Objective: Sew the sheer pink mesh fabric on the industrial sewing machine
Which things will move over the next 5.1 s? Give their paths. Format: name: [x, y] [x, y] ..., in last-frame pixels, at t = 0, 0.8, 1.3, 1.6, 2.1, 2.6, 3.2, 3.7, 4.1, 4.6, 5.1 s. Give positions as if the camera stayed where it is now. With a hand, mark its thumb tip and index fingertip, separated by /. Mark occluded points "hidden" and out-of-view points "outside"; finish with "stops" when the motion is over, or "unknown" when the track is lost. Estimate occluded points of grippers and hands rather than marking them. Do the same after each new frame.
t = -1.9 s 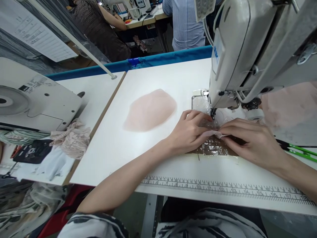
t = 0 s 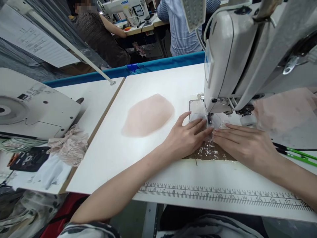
sheer pink mesh piece: [211, 129] [208, 124] [206, 120] [205, 118] [201, 114] [199, 125] [198, 130] [200, 149] [216, 145] [224, 151] [219, 165]
sheer pink mesh piece: [149, 116] [149, 116] [149, 116] [149, 116] [149, 116] [149, 116] [145, 120] [192, 133] [213, 147] [222, 154] [214, 174]
left hand: [204, 136]/[212, 128] [206, 140]/[210, 130] [206, 140]/[208, 128] [208, 138]/[208, 126] [208, 131]/[206, 120] [225, 183]/[223, 172] [164, 126]/[164, 111] [193, 128]/[189, 115] [212, 140]/[206, 141] [228, 155]/[212, 141] [218, 161]/[214, 151]
right hand: [224, 138]/[213, 140] [216, 138]/[213, 130] [216, 137]/[214, 130] [216, 135]/[213, 128] [218, 133]/[216, 123] [223, 143]/[207, 140] [214, 153]/[199, 145] [215, 172]/[202, 171] [223, 142]/[219, 131] [222, 142]/[229, 151] [221, 149]/[227, 152]

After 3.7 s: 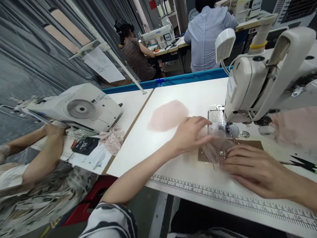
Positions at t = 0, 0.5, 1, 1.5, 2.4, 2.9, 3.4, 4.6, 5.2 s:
sheer pink mesh piece: [218, 152] [233, 150] [241, 155] [237, 168] [235, 171] [234, 161] [235, 162] stops
sheer pink mesh piece: [212, 137] [232, 149] [241, 154] [232, 172] [230, 174] [232, 162] [237, 161] hidden hidden
left hand: [212, 133]/[208, 122] [230, 145]/[224, 145] [246, 157]/[230, 146] [236, 164]/[231, 155] [235, 163]/[237, 166] [230, 151]/[230, 153] [231, 150]/[231, 151] [237, 156]/[240, 153] [235, 154]/[234, 151]
right hand: [233, 174]/[219, 172] [241, 148]/[237, 138] [240, 147]/[247, 158] [238, 154]/[245, 160] [239, 156]/[240, 158] [239, 154]/[237, 154] [241, 153]/[236, 151] [250, 163]/[240, 164] [253, 167]/[244, 165]

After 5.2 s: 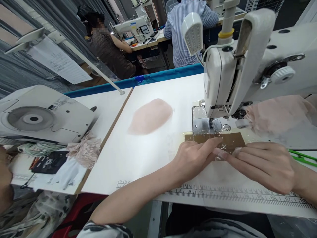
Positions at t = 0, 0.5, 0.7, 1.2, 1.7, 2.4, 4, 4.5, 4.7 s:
sheer pink mesh piece: [220, 157] [220, 156] [219, 151] [222, 148] [219, 146] [217, 144] [218, 147] [220, 133] [220, 134]
left hand: [218, 150]/[217, 147] [219, 153]/[219, 158] [212, 146]/[213, 143] [211, 150]/[215, 145] [213, 145]/[216, 135] [211, 143]/[214, 133] [209, 145]/[210, 146] [207, 132]/[215, 134] [212, 134]/[214, 140]
right hand: [235, 161]/[226, 160] [225, 150]/[228, 156] [221, 140]/[217, 144] [221, 133]/[218, 133] [223, 136]/[219, 128] [220, 136]/[217, 126] [228, 148]/[228, 152] [228, 131]/[222, 129] [225, 132]/[218, 131]

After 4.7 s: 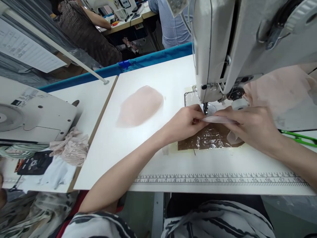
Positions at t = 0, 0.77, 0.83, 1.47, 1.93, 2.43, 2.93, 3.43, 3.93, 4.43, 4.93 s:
sheer pink mesh piece: [214, 121] [211, 130] [211, 129] [209, 125] [208, 123] [208, 125] [207, 123] [207, 121] [206, 121] [207, 120] [209, 124]
left hand: [206, 121]/[208, 128] [206, 141]/[213, 135] [205, 142]/[212, 134] [201, 130]/[208, 125] [202, 128]/[208, 121] [203, 133]/[208, 125] [200, 129]/[206, 123] [200, 125]/[206, 119] [200, 125]/[206, 119] [201, 126]/[206, 119] [200, 127]/[200, 117]
right hand: [220, 118]/[212, 118] [224, 130]/[215, 138] [224, 130]/[214, 138] [222, 123]/[211, 129] [217, 123]/[211, 122] [218, 127]/[209, 126] [218, 125]/[211, 122] [217, 123]/[209, 119] [216, 122]/[210, 116] [214, 124]/[210, 115] [227, 114]/[224, 121]

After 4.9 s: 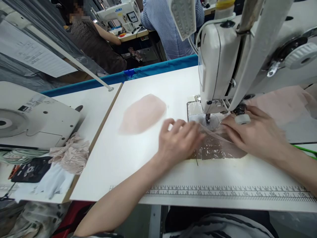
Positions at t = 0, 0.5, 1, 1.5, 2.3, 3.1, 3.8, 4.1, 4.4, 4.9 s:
sheer pink mesh piece: [212, 134] [211, 133] [210, 131] [211, 130] [210, 130] [209, 132] [209, 132] [208, 131] [208, 130] [207, 128]
left hand: [204, 137]/[204, 127] [206, 137]/[200, 125] [211, 138]/[210, 128] [218, 148]/[210, 126] [217, 153]/[212, 131] [211, 145]/[210, 130] [206, 145]/[212, 136] [205, 147]/[211, 136] [205, 147]/[211, 137] [205, 144]/[211, 133]
right hand: [230, 125]/[227, 131] [237, 132]/[218, 132] [234, 131]/[214, 126] [233, 130]/[214, 125] [227, 131]/[214, 125] [218, 136]/[214, 137] [221, 142]/[213, 143] [222, 142]/[212, 145] [223, 142]/[210, 145] [222, 138]/[214, 138]

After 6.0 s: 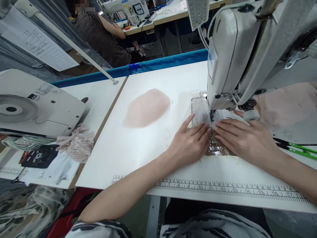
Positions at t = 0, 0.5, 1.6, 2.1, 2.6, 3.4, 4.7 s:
sheer pink mesh piece: [206, 118] [201, 107] [207, 148] [214, 143] [214, 147] [214, 148] [153, 108]
left hand: [210, 141]/[213, 132] [209, 131]/[210, 119] [221, 161]/[210, 149] [208, 141]/[204, 148] [211, 146]/[208, 153] [216, 148]/[207, 148] [141, 85]/[143, 93]
right hand: [220, 133]/[216, 127] [219, 130]/[216, 122] [213, 154]/[219, 154] [227, 153]/[219, 150] [223, 147]/[217, 148] [238, 169]/[245, 177] [157, 91]/[159, 94]

